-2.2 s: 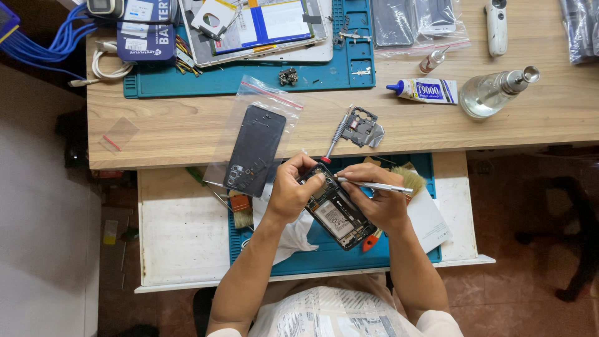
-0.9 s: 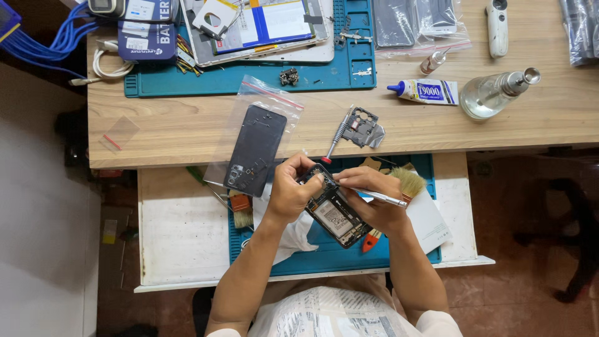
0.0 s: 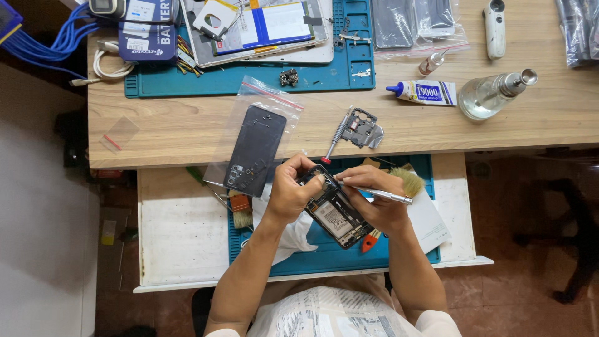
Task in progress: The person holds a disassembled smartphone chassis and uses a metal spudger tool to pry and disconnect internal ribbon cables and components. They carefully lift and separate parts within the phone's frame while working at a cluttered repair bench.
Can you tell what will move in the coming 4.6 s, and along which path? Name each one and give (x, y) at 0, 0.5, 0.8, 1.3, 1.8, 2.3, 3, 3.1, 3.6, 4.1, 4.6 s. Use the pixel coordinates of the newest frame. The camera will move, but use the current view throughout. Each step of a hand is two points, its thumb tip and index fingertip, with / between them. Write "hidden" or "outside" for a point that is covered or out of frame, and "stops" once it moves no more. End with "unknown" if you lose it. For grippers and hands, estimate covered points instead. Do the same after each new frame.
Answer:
disassembled smartphone chassis: (336, 207) (336, 207) (336, 207) (336, 209) (336, 209) (338, 209) (335, 209) (337, 209) (336, 205) (333, 173) (345, 176)
silver metal spudger: (375, 192) (377, 186) (378, 186) (378, 188) (377, 186) (378, 186) (376, 186) (377, 186) (389, 182) (394, 164) (409, 159)
left hand: (323, 178)/(320, 172) (324, 179)/(321, 173) (323, 177)/(321, 171) (323, 178)/(320, 172) (322, 175)/(320, 169) (324, 176)/(322, 170) (322, 178)/(319, 172) (322, 177)/(320, 171) (322, 172)/(320, 167) (292, 154)/(297, 140) (305, 165)/(312, 153)
right hand: (341, 185)/(343, 184) (349, 181)/(352, 176) (345, 181)/(350, 177) (347, 183)/(351, 177) (346, 181)/(350, 175) (346, 181)/(351, 175) (344, 180)/(348, 175) (345, 182)/(349, 175) (360, 173)/(358, 172) (372, 166)/(364, 144) (385, 160)/(382, 138)

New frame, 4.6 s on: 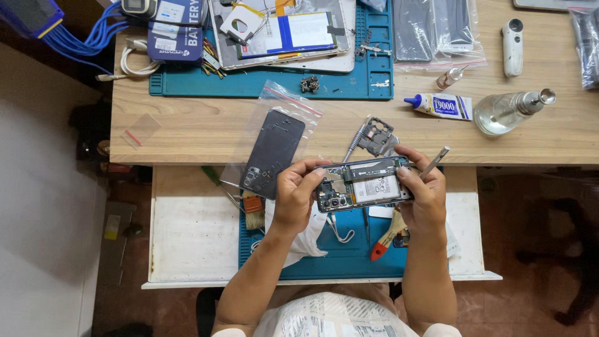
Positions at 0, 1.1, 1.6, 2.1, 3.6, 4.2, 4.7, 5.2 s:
disassembled smartphone chassis: (363, 183) (370, 192) (371, 191) (371, 190) (372, 164) (327, 165) (336, 174) (343, 183)
silver metal spudger: (427, 170) (433, 177) (433, 177) (432, 177) (437, 171) (423, 138) (423, 121) (422, 119)
left hand: (326, 170)/(333, 159) (335, 183)/(337, 176) (336, 184)/(338, 175) (336, 182)/(338, 173) (294, 177)/(330, 140) (286, 166)/(310, 134) (298, 167)/(324, 141) (362, 198)/(343, 154)
right hand: (402, 170)/(400, 148) (403, 176)/(406, 150) (403, 176)/(405, 150) (404, 176)/(407, 150) (410, 165)/(416, 141) (430, 146)/(426, 138) (413, 136)/(415, 134) (370, 175)/(366, 153)

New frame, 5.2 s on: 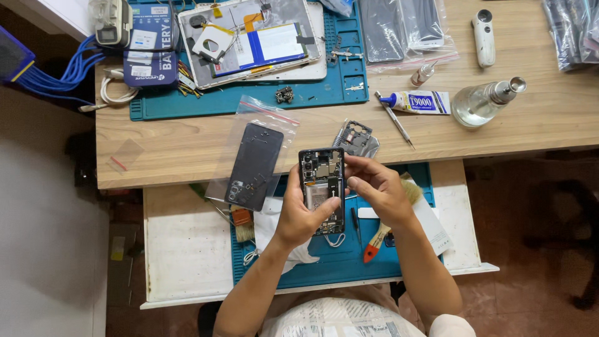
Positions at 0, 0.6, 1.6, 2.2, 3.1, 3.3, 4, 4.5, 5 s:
disassembled smartphone chassis: (322, 191) (329, 195) (334, 198) (337, 200) (336, 201) (336, 201) (329, 199) (324, 189) (327, 191)
left hand: (341, 204)/(320, 162) (347, 209)/(330, 166) (348, 210)/(333, 164) (351, 210)/(335, 163) (346, 206)/(338, 168) (346, 206)/(337, 169) (338, 192)/(332, 166) (334, 193)/(318, 170) (337, 196)/(320, 174)
right hand: (349, 180)/(343, 158) (350, 182)/(343, 158) (344, 187)/(346, 156) (349, 188)/(350, 155) (348, 189)/(350, 156) (350, 189)/(350, 154) (350, 187)/(353, 151) (342, 187)/(342, 179) (339, 189)/(342, 183)

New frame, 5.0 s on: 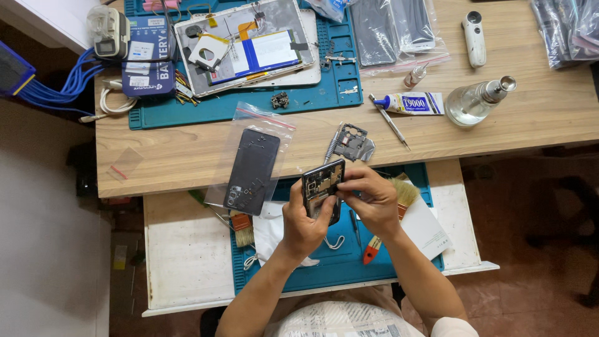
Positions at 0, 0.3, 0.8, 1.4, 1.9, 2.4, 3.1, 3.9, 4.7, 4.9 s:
left hand: (334, 198)/(316, 177) (335, 200)/(319, 179) (334, 200)/(321, 174) (334, 201)/(321, 173) (335, 200)/(326, 171) (335, 197)/(318, 170) (330, 202)/(304, 182) (334, 205)/(308, 178) (342, 211)/(323, 177) (345, 211)/(324, 176)
right hand: (335, 191)/(338, 185) (341, 194)/(343, 188) (341, 196)/(347, 186) (339, 195)/(348, 187) (341, 195)/(348, 183) (337, 189)/(334, 178) (330, 208)/(340, 204) (330, 213)/(365, 186) (349, 192)/(365, 156) (341, 198)/(357, 154)

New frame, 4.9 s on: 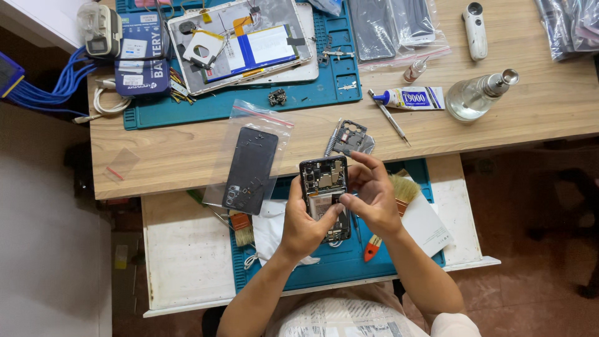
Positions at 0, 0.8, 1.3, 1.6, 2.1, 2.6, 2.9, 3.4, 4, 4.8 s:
left hand: (345, 209)/(323, 173) (344, 208)/(330, 178) (333, 194)/(328, 186) (332, 194)/(326, 188) (333, 194)/(328, 188) (331, 194)/(329, 188) (326, 194)/(324, 183) (327, 196)/(322, 181) (329, 192)/(324, 182) (328, 194)/(329, 186)
right hand: (341, 196)/(356, 150) (341, 192)/(346, 150) (339, 194)/(338, 156) (338, 195)/(341, 152) (341, 198)/(341, 153) (342, 198)/(346, 150) (340, 197)/(347, 158) (335, 191)/(334, 188) (339, 193)/(351, 176) (339, 193)/(353, 168)

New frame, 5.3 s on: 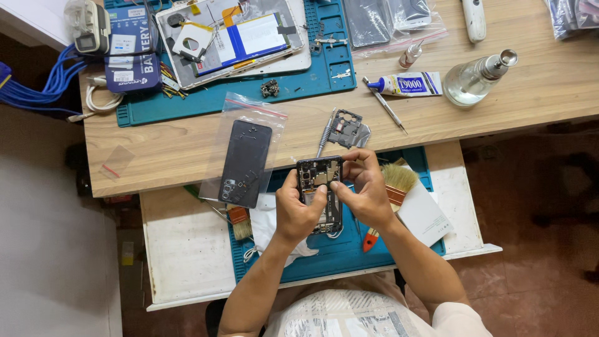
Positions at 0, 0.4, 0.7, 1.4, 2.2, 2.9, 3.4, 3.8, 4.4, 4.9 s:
right hand: (333, 184)/(347, 155) (330, 186)/(343, 154) (334, 186)/(344, 154) (332, 189)/(341, 149) (332, 185)/(341, 142) (329, 181)/(330, 178) (331, 180)/(333, 179) (333, 182)/(345, 166) (332, 185)/(345, 159) (333, 187)/(346, 157)

